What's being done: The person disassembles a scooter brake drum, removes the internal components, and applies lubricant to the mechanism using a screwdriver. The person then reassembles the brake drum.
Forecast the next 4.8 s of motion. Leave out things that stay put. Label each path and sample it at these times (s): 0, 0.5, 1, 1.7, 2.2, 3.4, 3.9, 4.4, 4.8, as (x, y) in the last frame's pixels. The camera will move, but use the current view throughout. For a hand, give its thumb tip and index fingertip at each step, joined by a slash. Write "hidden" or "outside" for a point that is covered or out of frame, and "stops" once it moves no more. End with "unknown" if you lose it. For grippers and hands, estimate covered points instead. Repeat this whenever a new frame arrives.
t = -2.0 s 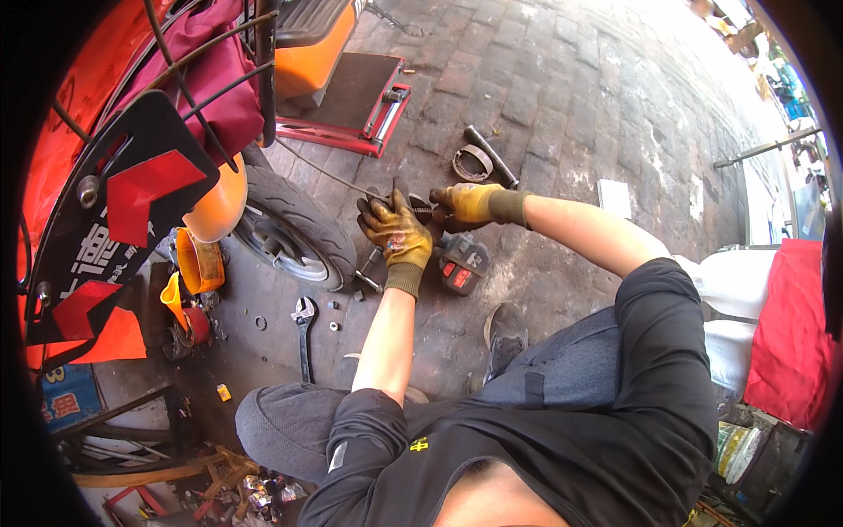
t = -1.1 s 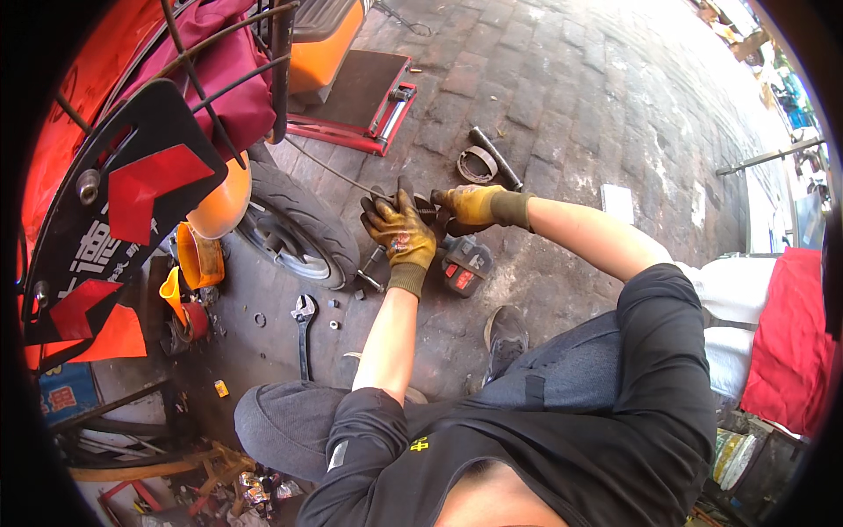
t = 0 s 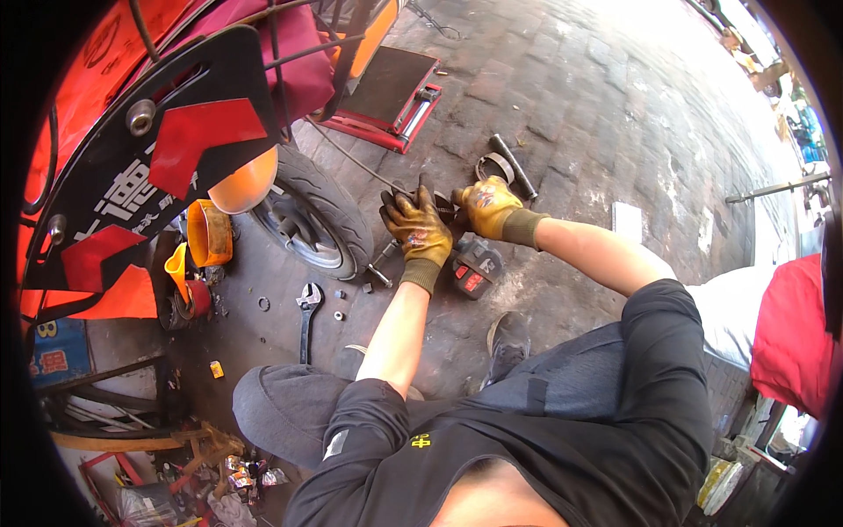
left hand: (461, 215)/(418, 184) (452, 218)/(416, 184) (445, 219)/(415, 183) (455, 217)/(418, 178) (446, 216)/(418, 180) (443, 221)/(414, 183) (454, 218)/(418, 180) (460, 211)/(418, 178) (450, 216)/(414, 182)

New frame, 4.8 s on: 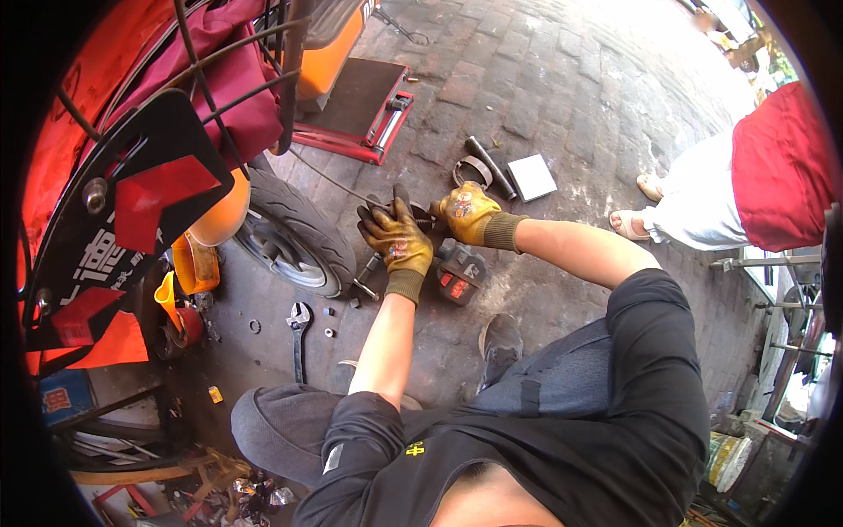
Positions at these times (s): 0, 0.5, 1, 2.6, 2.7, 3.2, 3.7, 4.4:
round metal brake drum plate: (420, 219) (421, 220) (422, 220) (423, 222) (423, 221) (423, 232) (419, 198) (410, 214)
brake cable with spring: (335, 182) (336, 181) (337, 181) (338, 181) (338, 180) (335, 185) (345, 163) (337, 179)
left hand: (430, 225)/(392, 193) (437, 225)/(393, 189) (441, 226)/(396, 188) (415, 220)/(394, 186) (418, 221)/(393, 188) (457, 243)/(397, 196) (427, 254)/(385, 211) (415, 230)/(417, 214)
right hand: (445, 228)/(444, 216) (440, 230)/(442, 217) (442, 236)/(445, 222) (443, 240)/(445, 229) (442, 240)/(445, 227) (445, 203)/(444, 205) (427, 179)/(426, 185) (432, 187)/(424, 211)

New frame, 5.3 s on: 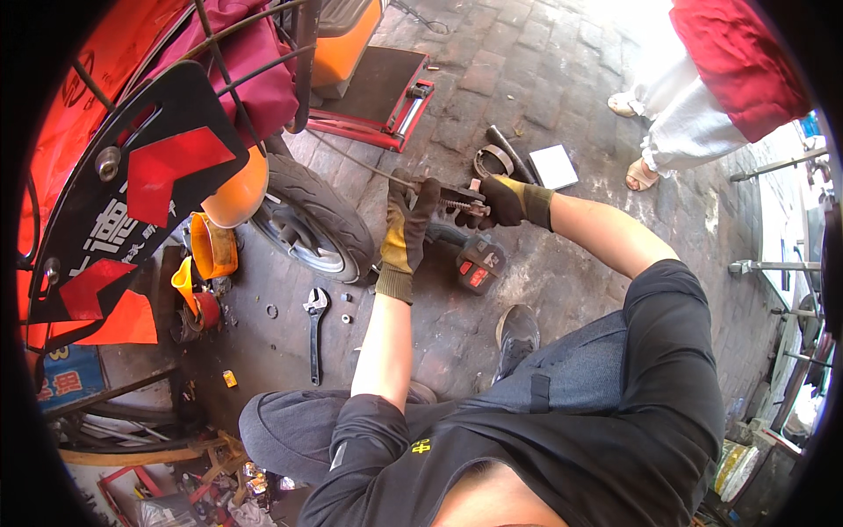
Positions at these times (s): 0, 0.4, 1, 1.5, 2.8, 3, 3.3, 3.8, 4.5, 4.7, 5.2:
round metal brake drum plate: (450, 199) (444, 220) (436, 205) (431, 213) (422, 210) stops
brake cable with spring: (358, 162) (361, 174) (353, 161) (360, 163) (343, 169) stops
left hand: (433, 185)/(423, 174) (426, 179)/(429, 193) (467, 214)/(399, 174) (443, 219)/(402, 182) (424, 217)/(388, 187) (426, 217)/(384, 189) (428, 216)/(386, 189) (430, 218)/(384, 185) (436, 213)/(384, 185) stops
right hand: (461, 190)/(454, 209) (463, 216)/(467, 243) (463, 182)/(476, 231) (458, 205)/(467, 245) (451, 189)/(449, 220) (456, 184)/(456, 216) (448, 197)/(447, 230) (452, 185)/(451, 220) (452, 190)/(452, 229) (452, 186)/(447, 218) (451, 189)/(447, 226)

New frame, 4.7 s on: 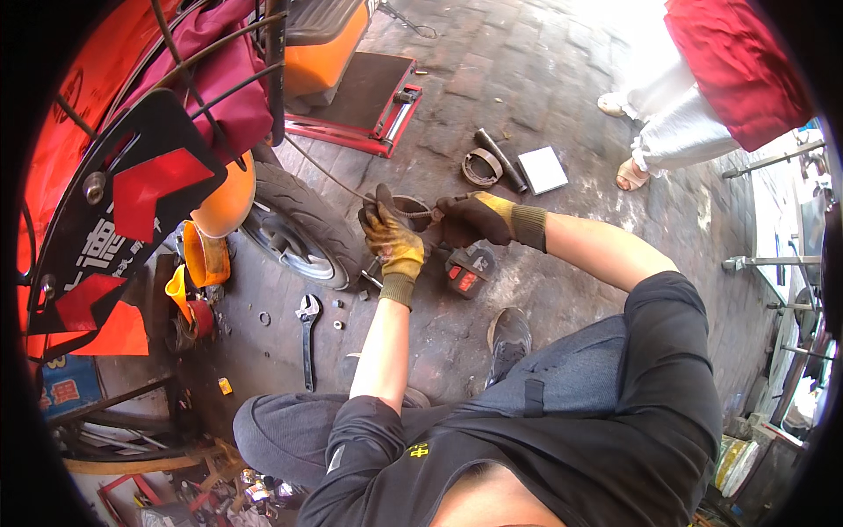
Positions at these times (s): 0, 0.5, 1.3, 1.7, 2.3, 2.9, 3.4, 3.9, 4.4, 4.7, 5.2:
left hand: (424, 218)/(371, 191) (426, 214)/(372, 190) (417, 219)/(376, 193) (418, 219)/(376, 193) (418, 220)/(374, 194) (412, 220)/(371, 195) (411, 218)/(371, 197) (407, 220)/(371, 197) (409, 221)/(371, 195) (412, 219)/(371, 195) (417, 220)/(373, 189)
right hand: (439, 192)/(435, 223) (439, 194)/(436, 231) (436, 201)/(441, 233) (440, 195)/(442, 231) (440, 196)/(442, 230) (448, 186)/(447, 217) (448, 187)/(445, 222) (446, 190)/(448, 220) (446, 194)/(446, 219) (444, 201)/(444, 221) (440, 211)/(439, 206)

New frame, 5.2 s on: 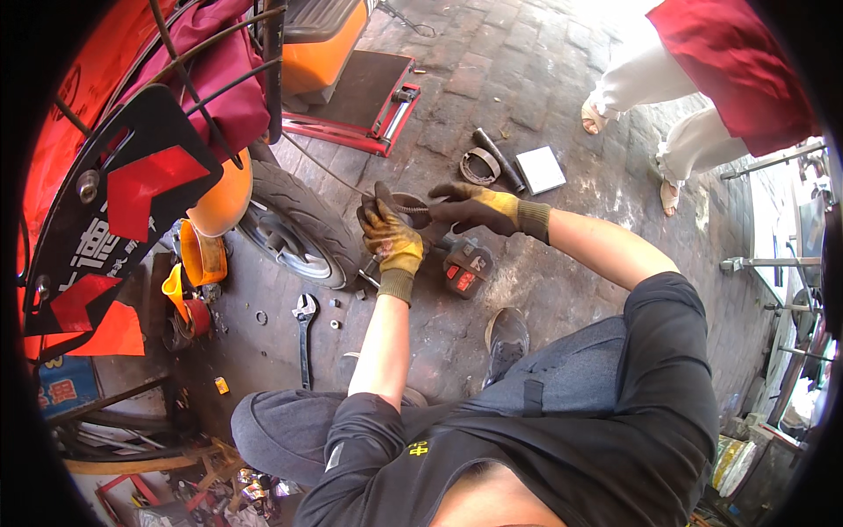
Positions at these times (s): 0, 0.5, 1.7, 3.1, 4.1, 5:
round metal brake drum plate: (410, 213) (430, 229) (460, 229) (322, 288) (246, 354) (230, 398)
brake cable with spring: (332, 175) (359, 169) (279, 153) hidden hidden hidden
left hand: (414, 219)/(371, 188) (414, 200)/(412, 200) (445, 214)/(452, 207) (308, 323)/(321, 297) (233, 367)/(234, 345) (237, 405)/(232, 393)
right hand: (438, 210)/(437, 206) (460, 232)/(459, 230) (480, 187)/(483, 206) (338, 274)/(345, 304) (272, 355)/(272, 347) (239, 412)/(243, 402)

